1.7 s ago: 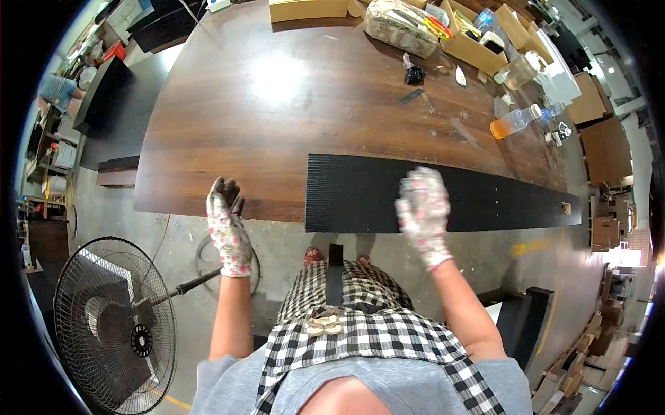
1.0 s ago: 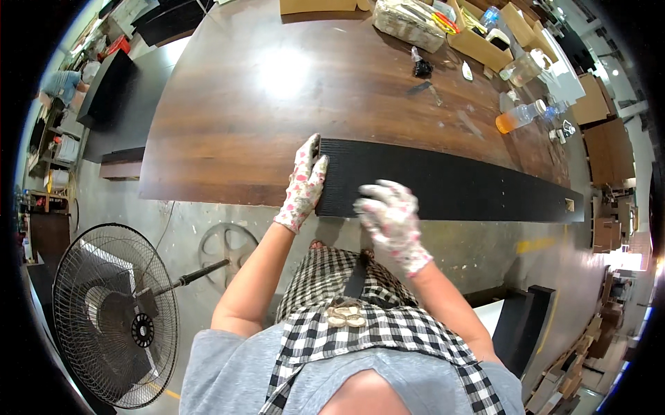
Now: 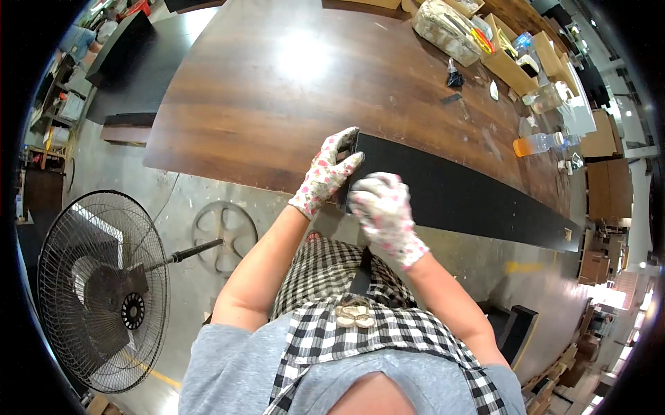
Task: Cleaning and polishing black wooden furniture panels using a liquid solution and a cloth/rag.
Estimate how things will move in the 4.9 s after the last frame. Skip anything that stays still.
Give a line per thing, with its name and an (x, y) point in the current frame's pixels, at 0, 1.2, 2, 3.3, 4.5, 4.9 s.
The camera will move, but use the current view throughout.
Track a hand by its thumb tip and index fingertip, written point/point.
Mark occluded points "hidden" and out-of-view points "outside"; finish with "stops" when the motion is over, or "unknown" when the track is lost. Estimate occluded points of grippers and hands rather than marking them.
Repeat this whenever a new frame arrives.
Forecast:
crumpled gray rag: (356, 199) hidden (497, 188) (545, 228) (569, 228) (565, 248)
left hand: (361, 157)/(352, 131) (341, 153)/(339, 128) (497, 177)/(505, 159) (532, 204)/(539, 189) (521, 205)/(520, 198) (525, 205)/(526, 200)
right hand: (355, 211)/(352, 198) (488, 200)/(487, 195) (495, 198)/(493, 193) (538, 233)/(542, 226) (569, 229)/(570, 224) (569, 244)/(571, 242)

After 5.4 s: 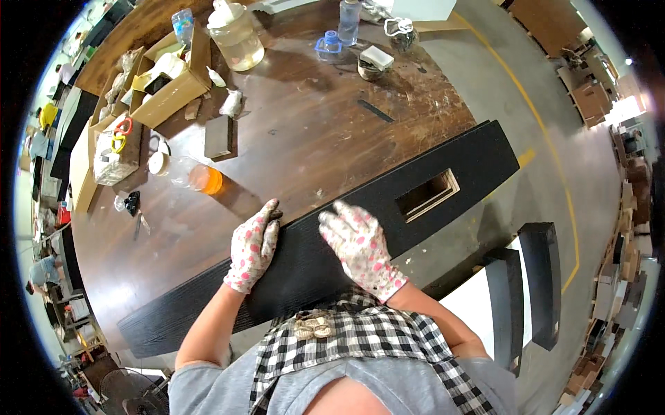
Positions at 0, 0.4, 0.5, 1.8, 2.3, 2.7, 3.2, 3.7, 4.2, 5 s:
clear bottle of orange liquid with white cap: (188, 173) (188, 173) (188, 173) (307, 195) (349, 185) (316, 166) (306, 165) (292, 189) (288, 188) (278, 186)
crumpled gray rag: (330, 221) (292, 237) (294, 231) (378, 210) (420, 195) (373, 203) (404, 177) (482, 142) (477, 137) (481, 159)
left hand: (275, 225)/(276, 204) (196, 199)/(168, 188) (194, 195)/(164, 181) (271, 212)/(280, 166) (333, 197)/(329, 156) (332, 181)/(302, 151) (327, 184)/(292, 150) (321, 201)/(288, 172) (319, 201)/(283, 166) (305, 201)/(270, 169)
right hand: (339, 242)/(322, 229) (290, 258)/(288, 237) (295, 253)/(294, 230) (386, 200)/(379, 181) (428, 186)/(430, 167) (369, 199)/(375, 191) (396, 171)/(402, 171) (479, 136)/(483, 142) (472, 136)/(474, 137) (475, 158)/(477, 159)

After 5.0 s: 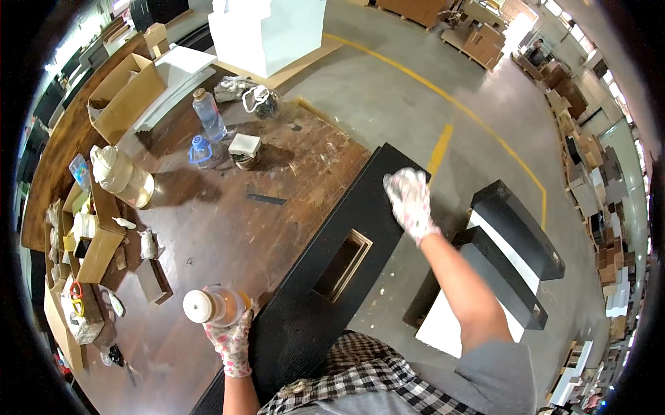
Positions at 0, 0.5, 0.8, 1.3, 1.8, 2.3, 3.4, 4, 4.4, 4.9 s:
clear bottle of orange liquid with white cap: (219, 306) (219, 303) (216, 304) (216, 303) (220, 298) (228, 294) (231, 290) (229, 296) (236, 294) (240, 292)
crumpled gray rag: (394, 185) (411, 189) (423, 194) (431, 181) (410, 204) (409, 160) (377, 213) (402, 182) (404, 178) (408, 160)
left hand: (247, 310)/(206, 293) (249, 308)/(209, 291) (247, 310)/(207, 292) (245, 308)/(208, 292) (250, 303)/(215, 289) (255, 300)/(220, 284) (259, 300)/(220, 281) (255, 303)/(218, 286) (261, 303)/(219, 284) (264, 301)/(223, 281)
right hand: (386, 188)/(391, 186) (406, 189)/(408, 186) (418, 188)/(423, 189) (426, 174)/(431, 180) (403, 204)/(409, 206) (401, 154)/(409, 158) (371, 216)/(377, 214) (395, 180)/(401, 180) (397, 175)/(406, 176) (401, 154)/(407, 156)

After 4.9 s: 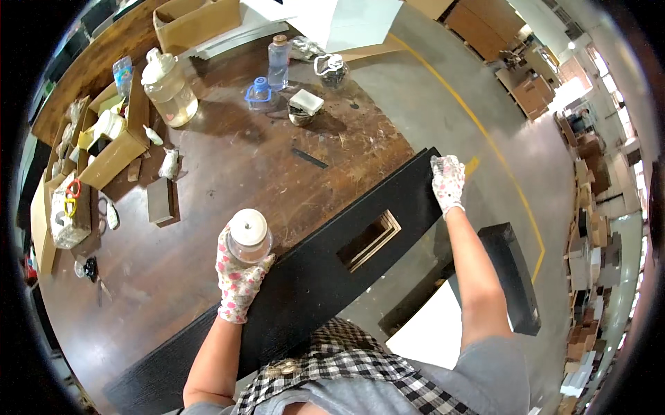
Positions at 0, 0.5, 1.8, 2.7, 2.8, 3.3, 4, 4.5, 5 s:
clear bottle of orange liquid with white cap: (249, 239) (258, 240) (303, 200) (294, 191) (298, 184) (250, 214) (109, 283) (125, 263) (124, 270)
crumpled gray rag: (437, 168) (363, 262) (406, 199) (419, 200) (442, 170) (394, 191) (274, 272) (328, 270) (293, 281)
left hand: (271, 254)/(235, 223) (273, 248)/(241, 215) (301, 210)/(264, 181) (302, 214)/(266, 188) (308, 208)/(272, 181) (289, 219)/(235, 196) (143, 273)/(124, 253) (150, 268)/(131, 250) (106, 373)/(93, 370)
right hand: (433, 160)/(437, 164) (369, 255)/(361, 242) (401, 200)/(403, 185) (413, 202)/(412, 194) (434, 173)/(434, 166) (392, 185)/(385, 173) (266, 280)/(261, 276) (317, 274)/(311, 268) (289, 280)/(283, 270)

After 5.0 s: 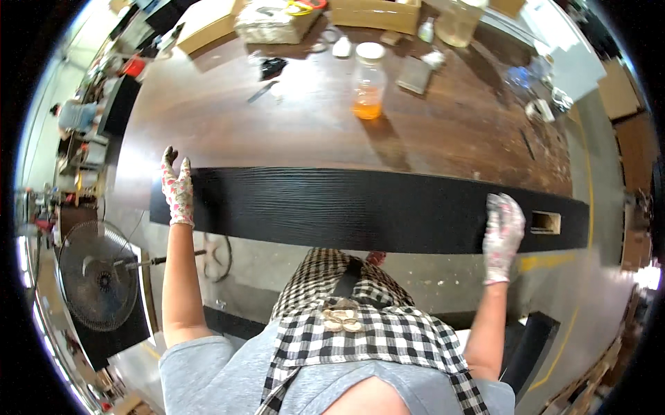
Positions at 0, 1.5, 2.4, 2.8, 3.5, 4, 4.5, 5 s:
crumpled gray rag: (494, 211) (183, 209) (525, 232) (564, 240) (563, 195) (591, 199) (532, 162) (537, 185)
gray and white sanding sponge: (542, 110) (542, 110) (542, 110) (542, 110) (542, 110) (542, 110) (542, 110) (583, 157)
left hand: (185, 159)/(170, 146) (141, 184)/(144, 171) (379, 195)/(394, 176) (434, 203)/(450, 175) (467, 182)/(476, 155) (537, 188)/(542, 164) (538, 170)/(531, 149) (537, 194)/(541, 173)
right hand: (493, 208)/(493, 198) (189, 223)/(182, 215) (521, 234)/(526, 226) (563, 238)/(566, 236) (565, 201)/(562, 196) (594, 197)/(591, 192) (552, 133)/(556, 127) (579, 161)/(580, 153)

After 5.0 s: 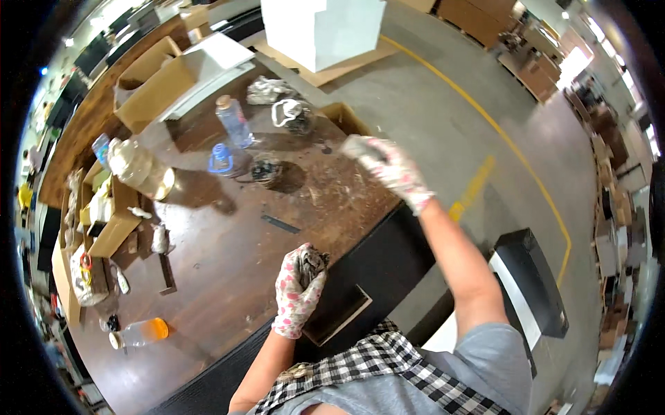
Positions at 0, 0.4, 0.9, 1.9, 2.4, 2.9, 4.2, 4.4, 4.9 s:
crumpled gray rag: (313, 267) (326, 275) (318, 274) (304, 263) (308, 259) (286, 287) outside outside outside
gray and white sanding sponge: (361, 150) (420, 181) (417, 178) (456, 231) (446, 241) (447, 240) (241, 403) (263, 387) outside
left hand: (320, 274)/(308, 248) (335, 291)/(327, 252) (324, 284)/(320, 253) (314, 270)/(309, 242) (314, 266)/(311, 240) (296, 298)/(276, 268) outside outside outside
right hand: (358, 162)/(359, 143) (421, 191)/(419, 176) (416, 189)/(416, 173) (451, 245)/(458, 229) (433, 258)/(447, 240) (438, 252)/(452, 234) (259, 407)/(251, 401) (278, 385)/(268, 383) outside

